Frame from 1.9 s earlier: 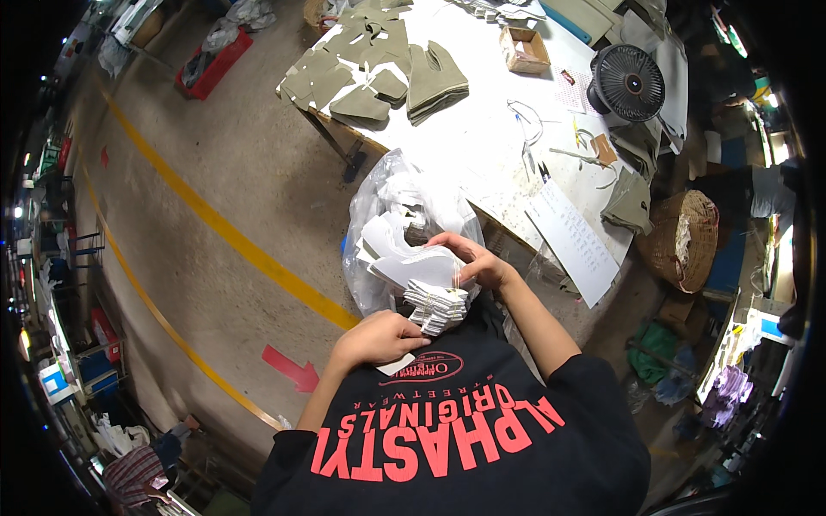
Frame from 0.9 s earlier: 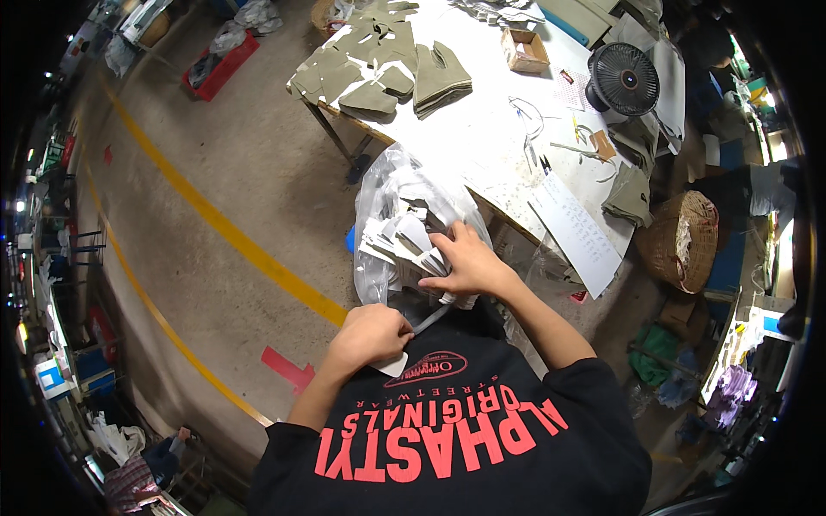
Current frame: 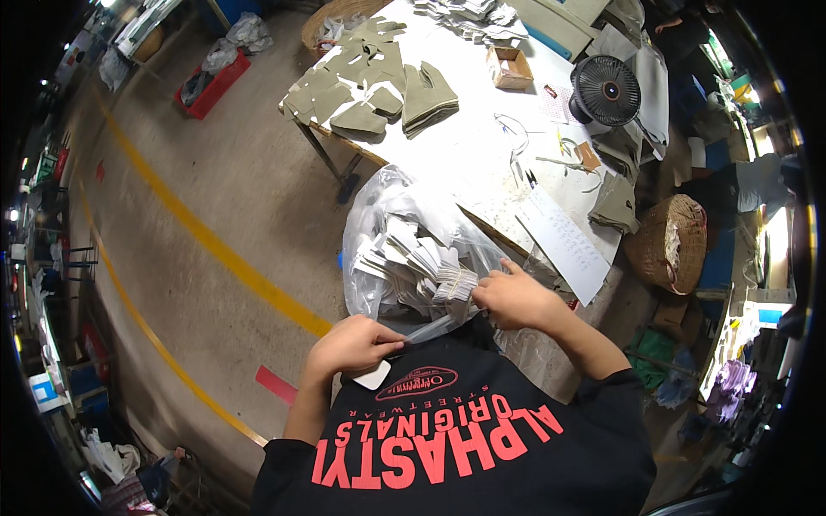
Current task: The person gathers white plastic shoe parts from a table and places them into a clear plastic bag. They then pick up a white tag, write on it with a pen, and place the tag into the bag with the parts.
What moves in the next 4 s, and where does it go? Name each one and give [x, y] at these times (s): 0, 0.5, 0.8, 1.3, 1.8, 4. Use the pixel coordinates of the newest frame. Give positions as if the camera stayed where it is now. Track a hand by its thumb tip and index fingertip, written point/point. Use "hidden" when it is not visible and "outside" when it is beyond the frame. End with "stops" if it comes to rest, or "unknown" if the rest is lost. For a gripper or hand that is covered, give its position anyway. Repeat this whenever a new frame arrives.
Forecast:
clear plastic bag: [419, 255] [419, 253] [423, 256] [412, 254] [418, 247] [406, 231]
white tag: [372, 375] [374, 369] [381, 326] [357, 330] [349, 335] [371, 324]
bundle of rounded white shoe parts with yellow band: [462, 13] [462, 13] [462, 13] [462, 13] [462, 13] [541, 1]
left hand: [398, 345]/[403, 339] [394, 344]/[416, 344] [376, 300]/[373, 286] [333, 306]/[331, 273] [336, 306]/[335, 255] [348, 306]/[328, 261]
right hand: [496, 307]/[488, 304] [513, 314]/[499, 322] [463, 284]/[463, 252] [440, 304]/[448, 254] [464, 311]/[468, 265] [557, 44]/[560, 27]

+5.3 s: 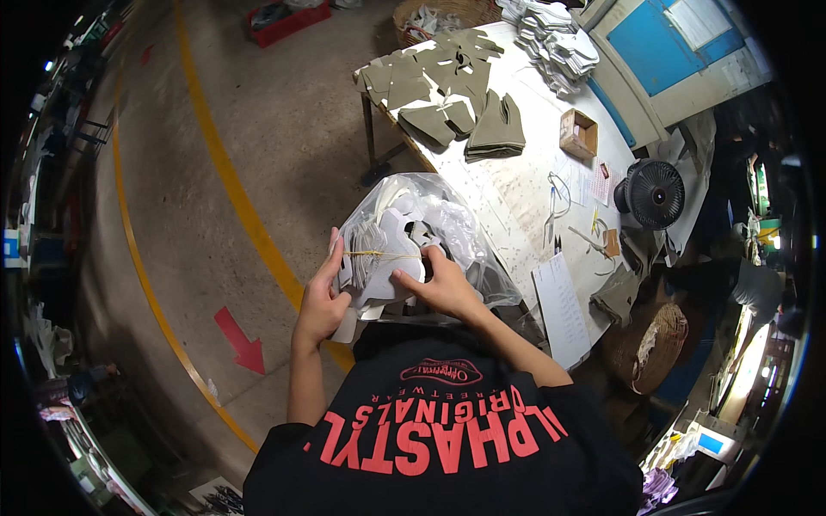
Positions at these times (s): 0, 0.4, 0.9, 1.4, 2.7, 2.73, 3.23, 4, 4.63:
clear plastic bag: [423, 248] [412, 244] [424, 249] [411, 252] [419, 250] [420, 250] [412, 251] [436, 273] [429, 270]
white tag: [345, 326] [339, 306] [350, 306] [354, 311] [356, 313] [354, 313] [341, 315] [333, 356] hidden
bundle of rounded white shoe parts with yellow band: [383, 262] [376, 246] [375, 244] [368, 251] [373, 247] [374, 248] [369, 249] [395, 274] [383, 275]
bundle of large curved white shoe parts: [560, 46] [560, 46] [560, 46] [565, 56] [585, 185] [563, 188] [452, 255] [464, 265] [464, 265]
left hand: [341, 293]/[339, 234] [334, 279]/[335, 224] [333, 279]/[335, 230] [332, 291]/[324, 242] [336, 285]/[329, 237] [335, 286]/[329, 238] [334, 285]/[332, 236] [341, 325]/[337, 262] [363, 254]/[352, 240]
right hand: [400, 273]/[421, 259] [439, 232]/[448, 218] [527, 148]/[530, 137] [575, 55]/[580, 71] [617, 196]/[582, 170] [605, 211]/[568, 186] [471, 277]/[480, 244] [510, 271]/[528, 294] [526, 251]/[529, 232]

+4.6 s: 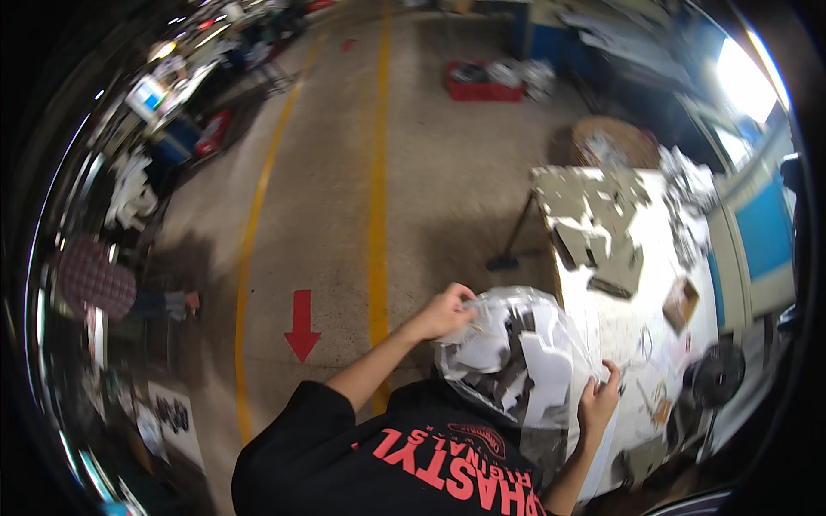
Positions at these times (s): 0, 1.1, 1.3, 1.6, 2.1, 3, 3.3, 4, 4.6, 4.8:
white tag: hidden [445, 342] [438, 347] [400, 349] hidden hidden hidden hidden hidden hidden
bundle of rounded white shoe parts with yellow band: [480, 338] [480, 338] [480, 338] [480, 338] [493, 347] [540, 336] stops
bundle of large curved white shoe parts: [546, 361] [546, 361] [546, 361] [546, 361] [542, 363] [562, 359] stops
left hand: [472, 316]/[468, 302] [470, 313]/[467, 308] [459, 318]/[459, 306] [435, 314]/[430, 308] [441, 312]/[427, 329] [434, 260]/[431, 264] [448, 290]/[460, 302] [477, 330]/[479, 305] [468, 318]/[476, 305] [467, 315]/[476, 311]
right hand: [593, 381]/[604, 366] [591, 355]/[600, 350] [585, 392]/[590, 391] [582, 416]/[572, 417] [592, 395]/[575, 415] [608, 408]/[592, 427] [610, 382]/[608, 381] [560, 325]/[567, 290] [623, 377]/[624, 370] [567, 420]/[558, 436]

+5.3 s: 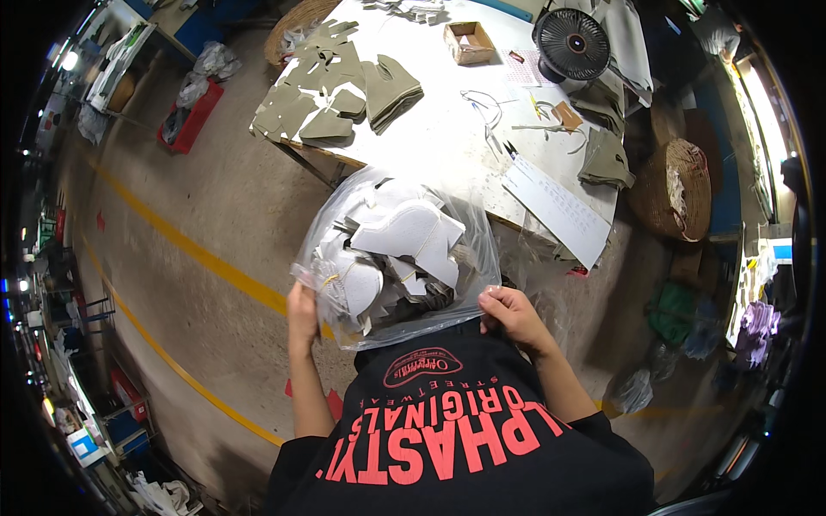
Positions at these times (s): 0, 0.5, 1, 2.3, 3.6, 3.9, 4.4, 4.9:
white tag: hidden hidden hidden hidden [344, 248] [354, 241] [380, 222] [375, 218]
bundle of rounded white shoe parts with yellow band: [346, 277] [338, 277] [342, 287] [387, 304] stops
bundle of large curved white shoe parts: [409, 230] [410, 228] [411, 239] [426, 226] stops
white pen with blue end: [481, 116] [481, 116] [481, 116] [481, 116] [504, 176] [502, 201] [467, 219] [446, 228]
left hand: [306, 276]/[319, 270] [294, 216]/[289, 208] [322, 213]/[322, 232] [303, 270]/[317, 292] [312, 196]/[339, 194] [319, 198]/[338, 191] [361, 188]/[384, 156] [357, 188]/[375, 155]
right hand: [480, 296]/[485, 315] [505, 295]/[503, 313] [492, 277]/[496, 301] [499, 149]/[506, 147] [517, 159]/[522, 151] [481, 178]/[473, 170] [412, 192]/[405, 207] [400, 194]/[408, 219]

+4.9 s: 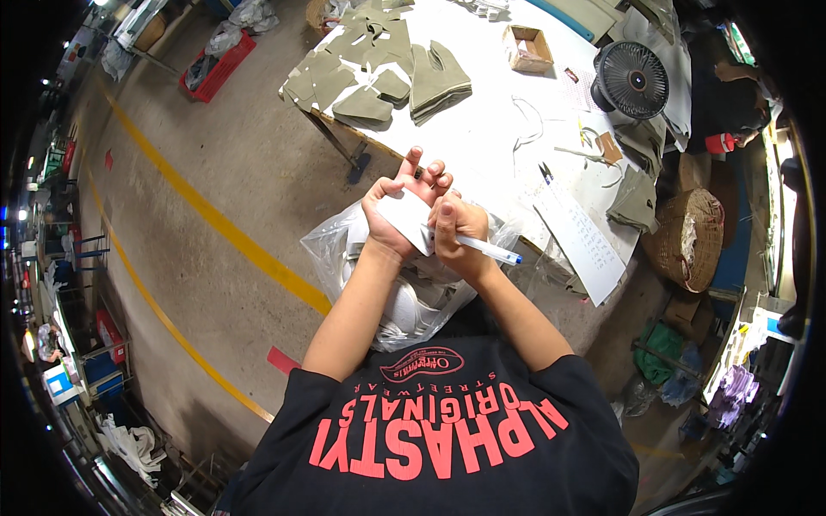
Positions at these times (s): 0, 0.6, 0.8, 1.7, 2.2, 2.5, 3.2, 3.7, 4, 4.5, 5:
white tag: [407, 221] [407, 219] [407, 220] [410, 222] [416, 225] [421, 227] stops
white pen with blue end: [478, 245] [474, 243] [476, 244] [478, 240] [507, 223] [541, 222] [532, 209] [559, 198] [602, 245] [594, 252] [581, 240]
long white paper sheet with handwriting: [580, 240] [580, 240] [580, 240] [580, 240] [580, 240] [580, 240] [580, 240] [580, 240] [585, 238] [574, 238] [565, 232]
left hand: [394, 185]/[419, 152] [394, 186]/[419, 154] [395, 185]/[419, 153] [397, 189]/[424, 157] [399, 188]/[424, 157] [403, 195]/[426, 161] [405, 199]/[422, 166] [405, 200]/[422, 166] [404, 199]/[417, 166] [407, 200]/[419, 168] [405, 202]/[421, 172]
right hand: [439, 202]/[440, 227] [438, 203]/[439, 223] [439, 200]/[439, 223] [444, 201]/[442, 221] [474, 193]/[467, 212] [515, 214]/[540, 173] [520, 216]/[536, 195] [552, 204]/[553, 207] [590, 231]/[597, 253] [584, 249]/[602, 247] [566, 241]/[585, 234]

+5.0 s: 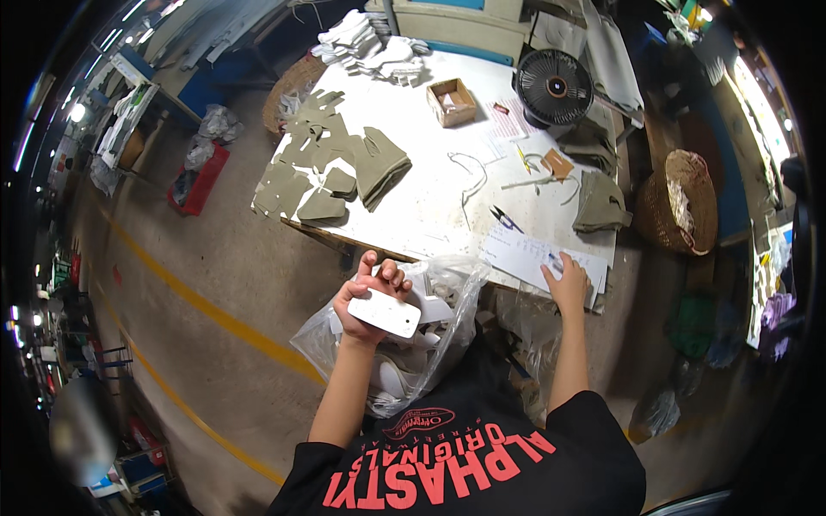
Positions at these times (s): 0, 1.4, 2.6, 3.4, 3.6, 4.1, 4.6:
white pen with blue end: [556, 263] [550, 281] [543, 284] stops
right hand: [544, 269]/[562, 254] [550, 256]/[537, 265] stops

